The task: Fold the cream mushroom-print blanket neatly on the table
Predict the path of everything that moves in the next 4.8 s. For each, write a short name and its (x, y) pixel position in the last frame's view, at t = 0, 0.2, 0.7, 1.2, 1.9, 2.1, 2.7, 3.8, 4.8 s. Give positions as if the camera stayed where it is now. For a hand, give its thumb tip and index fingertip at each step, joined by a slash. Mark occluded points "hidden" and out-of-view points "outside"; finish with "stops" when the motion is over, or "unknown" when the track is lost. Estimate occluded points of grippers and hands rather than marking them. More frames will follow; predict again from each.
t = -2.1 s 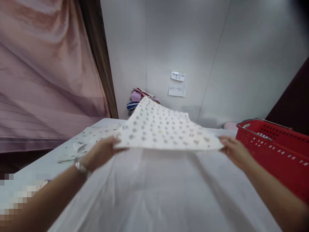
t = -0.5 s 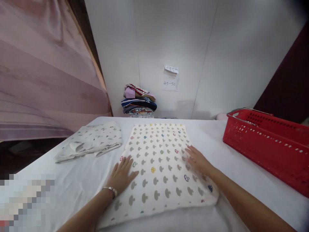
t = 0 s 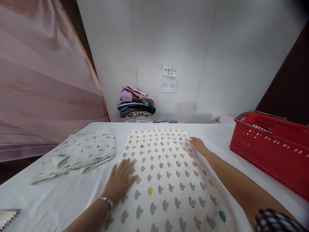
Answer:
left hand: (134, 176)/(133, 164) (135, 177)/(134, 164) (135, 178)/(134, 164) (135, 178)/(134, 164) (135, 178)/(134, 164) (134, 178)/(134, 164) (134, 178)/(134, 164) (129, 141)/(124, 144) (130, 139)/(125, 140)
right hand: (189, 141)/(189, 139) (185, 134)/(187, 131) (178, 132)/(176, 131) unknown

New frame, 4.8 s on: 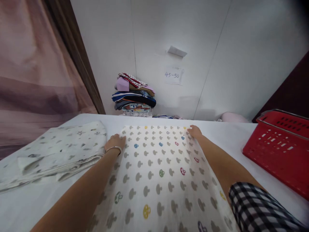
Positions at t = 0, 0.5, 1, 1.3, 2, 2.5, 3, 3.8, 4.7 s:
left hand: (125, 136)/(119, 137) (125, 137)/(118, 135) (129, 164)/(126, 153) (125, 194)/(127, 174) outside/(118, 230) outside outside outside outside
right hand: (187, 129)/(188, 126) (188, 130)/(189, 126) (182, 147)/(182, 141) (186, 170)/(184, 158) (220, 225)/(210, 200) outside outside outside outside

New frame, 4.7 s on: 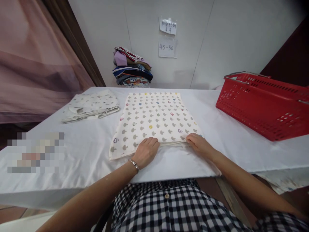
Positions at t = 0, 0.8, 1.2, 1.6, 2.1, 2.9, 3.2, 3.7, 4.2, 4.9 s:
left hand: (156, 145)/(157, 147) (154, 142)/(158, 140) (154, 144)/(155, 147) (156, 145)/(157, 146) (158, 146)/(158, 147) (159, 146)/(162, 146) (156, 145)/(160, 144) (157, 149)/(161, 150) (158, 157)/(162, 153) (138, 121)/(133, 116)
right hand: (187, 140)/(186, 143) (188, 141)/(184, 141) (188, 143)/(183, 141) (188, 144)/(188, 146) (189, 145)/(185, 145) (187, 149)/(185, 144) (188, 144)/(185, 143) (190, 145)/(187, 146) (191, 153)/(186, 151) (175, 119)/(176, 115)

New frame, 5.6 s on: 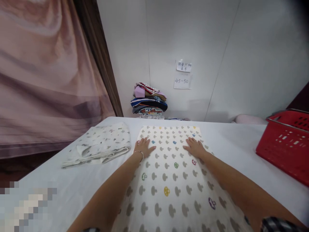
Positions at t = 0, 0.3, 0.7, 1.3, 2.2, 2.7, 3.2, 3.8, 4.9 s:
left hand: (155, 147)/(150, 140) (157, 143)/(153, 137) (158, 137)/(154, 132) (154, 134)/(149, 130) (154, 150)/(152, 143) (169, 220)/(165, 192) (194, 226)/(191, 223) (192, 228)/(196, 231) (192, 222)/(195, 225)
right hand: (185, 146)/(186, 141) (178, 141)/(180, 137) (168, 135)/(170, 131) (168, 131)/(169, 128) (198, 157)/(196, 150) (231, 193)/(223, 178) (256, 218)/(241, 205) (243, 230)/(231, 217) (241, 230)/(230, 223)

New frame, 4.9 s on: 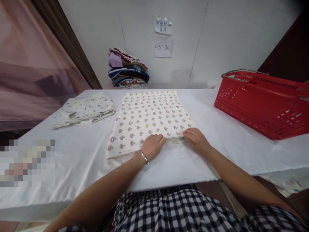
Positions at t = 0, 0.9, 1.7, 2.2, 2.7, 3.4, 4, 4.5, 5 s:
left hand: (160, 141)/(163, 143) (165, 143)/(167, 145) (167, 145)/(167, 144) (140, 148)/(144, 147) (113, 154)/(118, 151) (113, 158)/(117, 157) (109, 159)/(116, 157) (105, 159)/(112, 155) (107, 160)/(114, 155)
right hand: (186, 138)/(182, 137) (184, 143)/(179, 141) (179, 140)/(178, 140) (180, 142)/(178, 140) (178, 143)/(174, 139) (175, 145)/(170, 144) (186, 140)/(178, 137) (196, 136)/(188, 131) (196, 136)/(189, 131)

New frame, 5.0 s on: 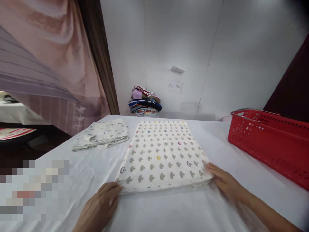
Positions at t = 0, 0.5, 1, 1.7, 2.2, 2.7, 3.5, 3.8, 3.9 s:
cream mushroom-print blanket: (163, 147) (164, 148) (163, 147) (164, 147) (164, 145) (163, 110) (167, 140) (168, 147) (168, 146)
left hand: (116, 195)/(123, 189) (123, 175)/(119, 171) (127, 174)/(125, 178) (124, 178)/(120, 178) (126, 179)/(124, 181) (136, 89)/(138, 89) (132, 166)/(129, 166) (126, 183)/(124, 182) (126, 185)/(123, 183)
right hand: (215, 176)/(206, 168) (207, 163)/(207, 165) (208, 165)/(208, 168) (212, 173)/(213, 175) (211, 172)/(207, 172) (204, 95)/(200, 94) (210, 163)/(208, 162) (215, 175)/(214, 174) (215, 178)/(215, 177)

